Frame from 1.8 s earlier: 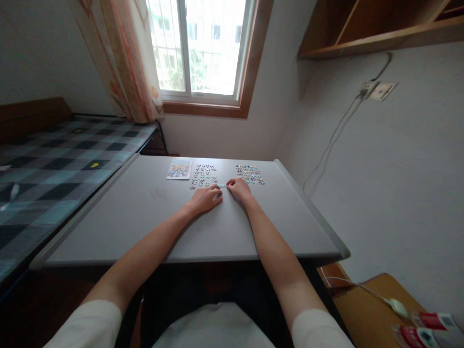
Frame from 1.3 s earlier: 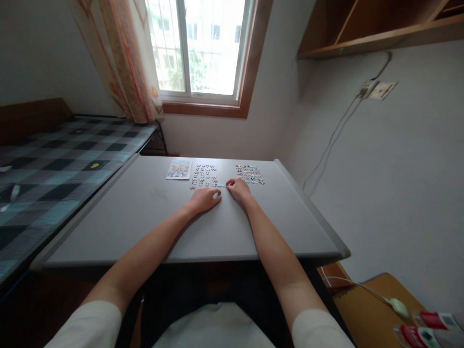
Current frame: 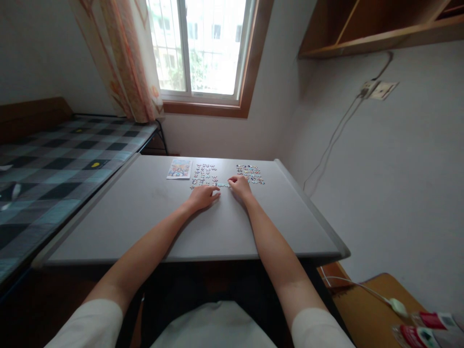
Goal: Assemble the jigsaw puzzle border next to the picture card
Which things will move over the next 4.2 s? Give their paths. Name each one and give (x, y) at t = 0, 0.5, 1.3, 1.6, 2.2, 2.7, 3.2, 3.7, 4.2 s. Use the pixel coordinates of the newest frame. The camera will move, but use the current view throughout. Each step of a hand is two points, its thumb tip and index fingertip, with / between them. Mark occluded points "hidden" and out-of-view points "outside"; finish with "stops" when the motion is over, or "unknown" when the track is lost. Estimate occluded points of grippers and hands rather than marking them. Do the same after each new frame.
small jigsaw edge piece: (194, 177) (193, 177) (190, 178) (190, 177) (189, 178) (188, 177) (190, 179) (210, 182) (215, 182)
left hand: (219, 194)/(219, 192) (191, 179)/(194, 177) (189, 180)/(189, 180) (189, 180)/(190, 179) (189, 181)/(187, 180) (188, 178)/(189, 176) (189, 180)/(187, 181) (209, 182)/(210, 185) (216, 184)/(216, 186)
right hand: (230, 182)/(228, 182) (231, 181)/(228, 182) (231, 181)/(229, 182) (231, 181)/(229, 182) (231, 181)/(229, 182) (230, 180)/(228, 181) (230, 181)/(228, 181) (219, 182)/(217, 179) (215, 184)/(214, 183)

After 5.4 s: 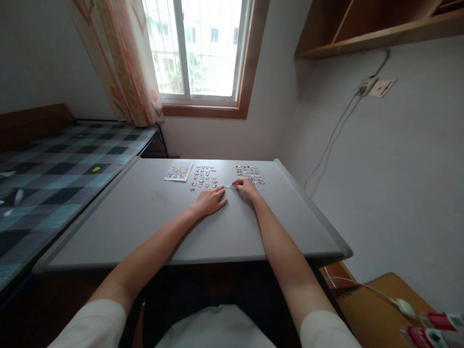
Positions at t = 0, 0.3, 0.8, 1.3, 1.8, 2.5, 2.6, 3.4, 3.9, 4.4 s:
left hand: (227, 201)/(227, 192) (227, 200)/(227, 192) (227, 201)/(228, 193) (225, 200)/(226, 194) (215, 192)/(217, 192) (221, 197)/(222, 190) (222, 197)/(223, 191) (216, 191)/(217, 191) (215, 191)/(218, 185) (219, 194)/(222, 191)
right hand: (235, 186)/(231, 185) (235, 186)/(231, 185) (233, 186)/(231, 186) (233, 185)/(231, 184) (235, 186)/(231, 184) (235, 187)/(231, 187) (235, 187)/(231, 187) (240, 183)/(236, 181) (238, 184)/(235, 183) (241, 174)/(237, 185)

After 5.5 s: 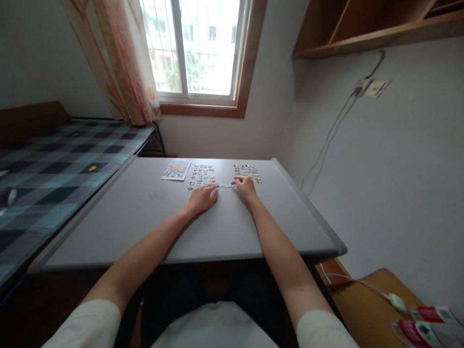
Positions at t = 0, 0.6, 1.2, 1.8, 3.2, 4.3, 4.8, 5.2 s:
left hand: (217, 194)/(220, 186) (218, 195)/(221, 191) (218, 195)/(221, 193) (218, 193)/(221, 190) (220, 197)/(214, 203) (203, 190)/(197, 195) stops
right hand: (237, 180)/(232, 180) (235, 182)/(230, 183) (238, 177)/(234, 179) (233, 182)/(230, 186) (233, 182)/(229, 185) (206, 177)/(207, 176) stops

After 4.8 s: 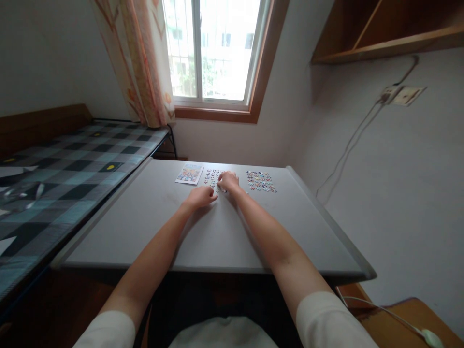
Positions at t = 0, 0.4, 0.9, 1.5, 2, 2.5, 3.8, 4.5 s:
small jigsaw edge piece: (218, 183) (218, 183) (243, 186) (250, 192) (250, 193) (249, 193) hidden hidden
left hand: (217, 197)/(210, 201) (218, 198)/(212, 202) (232, 201)/(232, 195) (239, 204)/(236, 196) (238, 205)/(235, 196) (235, 202)/(234, 194) (232, 204)/(234, 199) (232, 204)/(234, 199)
right hand: (220, 183)/(219, 181) (219, 185)/(218, 182) (243, 186)/(242, 184) (251, 192)/(249, 190) (252, 194)/(249, 192) (252, 194)/(248, 193) (245, 194)/(242, 195) (243, 194)/(240, 194)

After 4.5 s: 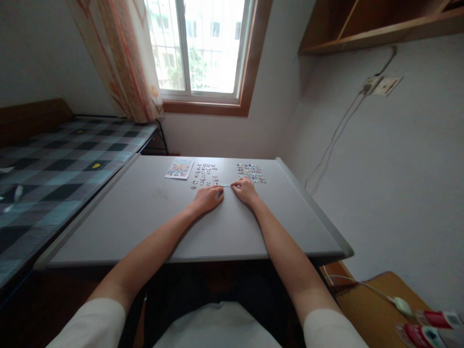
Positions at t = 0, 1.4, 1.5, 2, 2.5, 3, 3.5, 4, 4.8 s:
right hand: (233, 186)/(231, 186) (248, 182)/(240, 180) (247, 183)/(240, 181) (247, 184)/(240, 182) (246, 182)/(239, 181) (246, 182)/(243, 181) (233, 190)/(231, 188) (234, 184)/(232, 179) (230, 185)/(231, 184)

